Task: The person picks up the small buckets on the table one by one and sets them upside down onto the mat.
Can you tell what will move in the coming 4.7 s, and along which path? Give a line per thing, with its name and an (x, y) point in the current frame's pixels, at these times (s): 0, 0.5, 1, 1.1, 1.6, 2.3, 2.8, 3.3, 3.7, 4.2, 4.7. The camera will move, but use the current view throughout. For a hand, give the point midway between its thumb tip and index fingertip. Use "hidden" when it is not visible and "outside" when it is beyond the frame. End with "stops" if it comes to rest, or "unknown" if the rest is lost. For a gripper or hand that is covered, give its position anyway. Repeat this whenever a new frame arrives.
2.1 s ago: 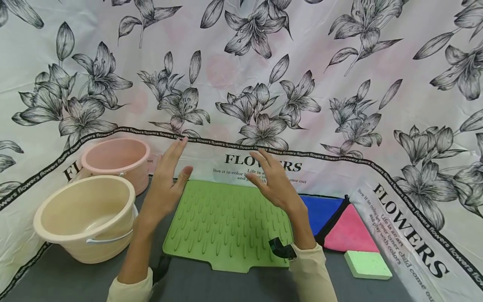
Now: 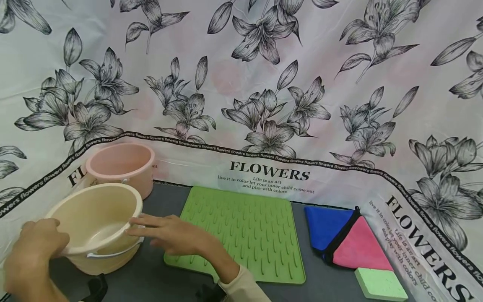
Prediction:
cream plastic bucket: (97, 228) (114, 229) (116, 228) (118, 224) (158, 183) (202, 178) (208, 168) (213, 153) (207, 151) (190, 161) (197, 162)
right hand: (145, 236) (158, 226) (160, 225) (162, 221) (194, 191) (254, 166) (257, 160) (248, 159) (243, 162) (234, 173) (242, 174)

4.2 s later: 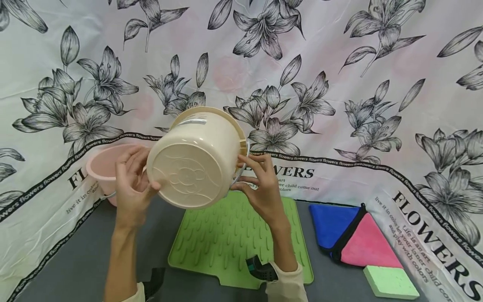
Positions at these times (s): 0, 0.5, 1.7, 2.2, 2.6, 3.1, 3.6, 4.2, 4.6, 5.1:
cream plastic bucket: (197, 159) (205, 160) (220, 163) (217, 184) (216, 194) (219, 206) (213, 206) (215, 207) (212, 206) (216, 209)
left hand: (155, 163) (173, 173) (202, 170) (207, 188) (206, 198) (207, 205) (202, 202) (203, 202) (201, 202) (172, 181)
right hand: (238, 172) (248, 173) (240, 175) (235, 186) (233, 192) (237, 201) (231, 198) (234, 197) (228, 185) (228, 184)

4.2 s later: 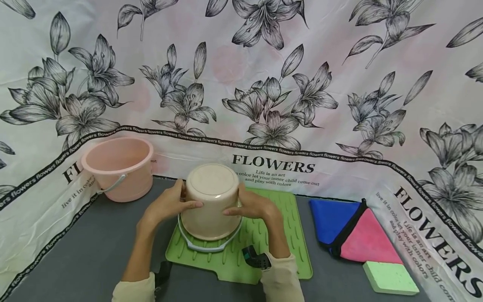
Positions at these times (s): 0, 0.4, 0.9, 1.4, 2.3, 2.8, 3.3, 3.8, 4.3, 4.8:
pink plastic bucket: (120, 168) (120, 168) (120, 168) (120, 169) (120, 170) (124, 185) (124, 203) (123, 211) (137, 193) (234, 164)
left hand: (202, 197) (199, 197) (169, 175) (113, 171) (116, 173) (113, 183) (100, 184) (93, 195) (101, 179) (155, 145)
right hand: (233, 192) (227, 179) (227, 179) (227, 179) (227, 179) (228, 179) (228, 179) (223, 181) (210, 190) (279, 177)

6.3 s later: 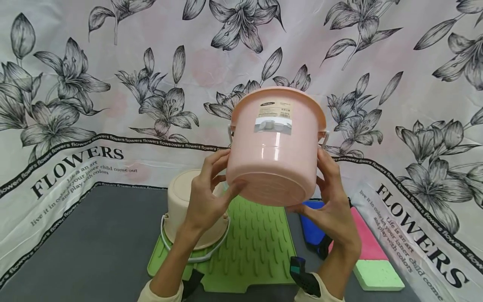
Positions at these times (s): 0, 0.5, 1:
pink plastic bucket: (275, 146) (279, 162) hidden
left hand: (243, 165) (251, 174) unknown

